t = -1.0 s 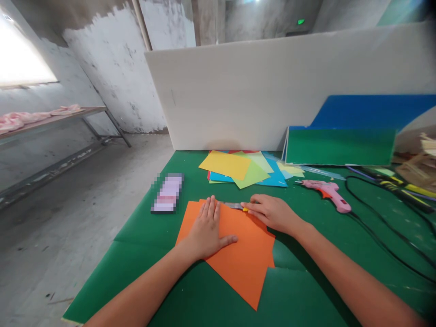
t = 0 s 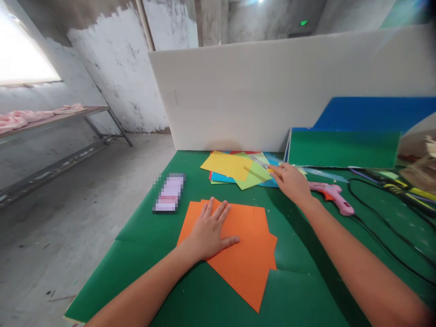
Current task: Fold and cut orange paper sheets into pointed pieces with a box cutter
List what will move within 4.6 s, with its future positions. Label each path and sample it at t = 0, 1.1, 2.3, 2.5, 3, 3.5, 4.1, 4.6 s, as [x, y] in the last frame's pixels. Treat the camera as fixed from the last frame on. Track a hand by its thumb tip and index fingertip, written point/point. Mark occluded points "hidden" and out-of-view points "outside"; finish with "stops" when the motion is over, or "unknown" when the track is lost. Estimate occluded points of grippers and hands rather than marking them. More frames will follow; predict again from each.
yellow box cutter: [272, 171] [282, 178] stops
stack of orange paper sheets: [234, 246] [227, 244] [228, 239] [229, 238] [228, 238] [227, 257] [229, 261] [230, 258]
orange paper sheet: [237, 251] [233, 249] [232, 242] [232, 240] [229, 239] [223, 260] [228, 262] [229, 258]
left hand: [243, 239]/[231, 206] [237, 240]/[225, 208] [236, 230]/[233, 210] [234, 225]/[233, 209] [232, 222]/[232, 210] [233, 228]/[223, 218] [235, 229]/[228, 217] [235, 230]/[233, 218]
right hand: [273, 172]/[269, 168] [290, 210]/[281, 200] [306, 260]/[286, 240] [343, 287]/[310, 288] unknown

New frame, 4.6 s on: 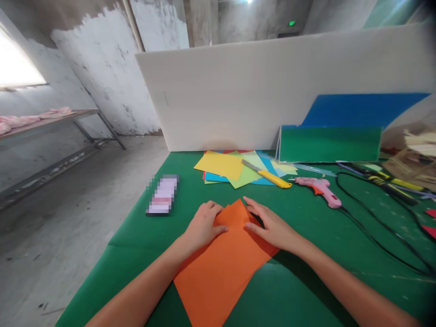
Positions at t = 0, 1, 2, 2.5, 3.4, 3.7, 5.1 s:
stack of orange paper sheets: [222, 256] [240, 194] [217, 181] [212, 178] [243, 234] [247, 234] [245, 248]
orange paper sheet: [221, 257] [240, 194] [217, 181] [212, 178] [243, 234] [247, 234] [248, 226]
left hand: [227, 228]/[225, 217] [214, 200]/[204, 183] [198, 193]/[196, 185] [196, 194]/[197, 188] [227, 218]/[220, 204] [227, 224]/[222, 212] [225, 212]/[224, 209]
right hand: [248, 224]/[245, 197] [266, 201]/[264, 194] [267, 249]/[259, 269] outside [261, 204]/[265, 200] [265, 198]/[268, 201] [273, 189]/[268, 191]

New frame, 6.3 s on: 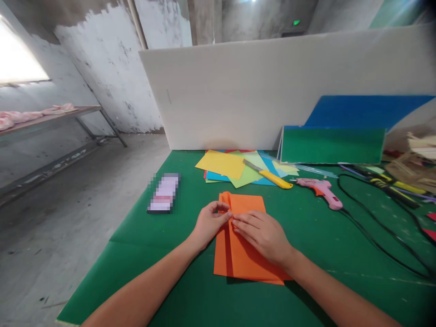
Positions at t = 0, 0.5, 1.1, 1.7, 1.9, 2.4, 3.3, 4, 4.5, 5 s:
stack of orange paper sheets: [245, 249] [246, 240] [247, 238] [249, 270] stops
orange paper sheet: [250, 237] [246, 237] [247, 236] [253, 235] [253, 232] [251, 231] [254, 228] [256, 235] stops
left hand: [234, 213]/[228, 209] [222, 212]/[220, 205] [223, 214]/[221, 208] [227, 213]/[223, 201] [232, 215]/[229, 212] [234, 211]/[234, 214] [239, 217]/[233, 212] [243, 226]/[238, 217] [242, 228]/[237, 219] [241, 227]/[231, 219]
right hand: [239, 228]/[231, 224] [263, 199]/[262, 204] [268, 197]/[261, 192] [273, 192]/[266, 193] [274, 191]/[268, 192] [254, 213]/[248, 214] [252, 207]/[249, 201] [245, 222]/[245, 223] stops

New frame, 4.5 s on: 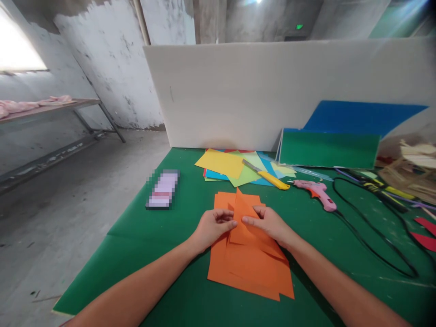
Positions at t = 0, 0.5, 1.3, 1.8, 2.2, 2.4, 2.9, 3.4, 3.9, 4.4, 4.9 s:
orange paper sheet: [253, 233] [252, 233] [255, 248] [254, 248] [248, 228] [247, 229] [246, 239] [246, 241] [245, 241] [245, 241] [246, 231]
left hand: [240, 224]/[235, 216] [239, 223]/[229, 215] [239, 233]/[242, 232] [238, 232]/[244, 231] [231, 218]/[234, 216] [229, 218]/[232, 216] [228, 219]/[233, 219] [224, 253]/[231, 218] [224, 252]/[230, 218] [226, 225]/[228, 221] [224, 226]/[229, 217]
right hand: [243, 218]/[240, 216] [244, 219]/[243, 218] [247, 213]/[249, 220] [246, 213]/[247, 221] [242, 220]/[241, 198] [243, 222]/[242, 196] [240, 238]/[227, 236] [241, 239]/[227, 236] [241, 239]/[226, 235] [240, 238]/[225, 235] [238, 211]/[232, 205]

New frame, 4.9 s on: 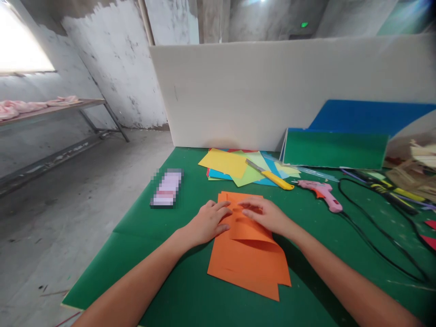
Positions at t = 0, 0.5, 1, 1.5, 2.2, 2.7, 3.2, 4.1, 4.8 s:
left hand: [228, 226]/[233, 217] [227, 226]/[232, 215] [227, 227]/[236, 213] [227, 227]/[236, 214] [228, 209]/[233, 210] [226, 211]/[233, 201] [225, 214]/[236, 203] stops
right hand: [243, 211]/[236, 205] [230, 200]/[233, 200] [232, 198]/[234, 197] [232, 196]/[234, 197] [232, 193]/[234, 193] [231, 195]/[232, 195] stops

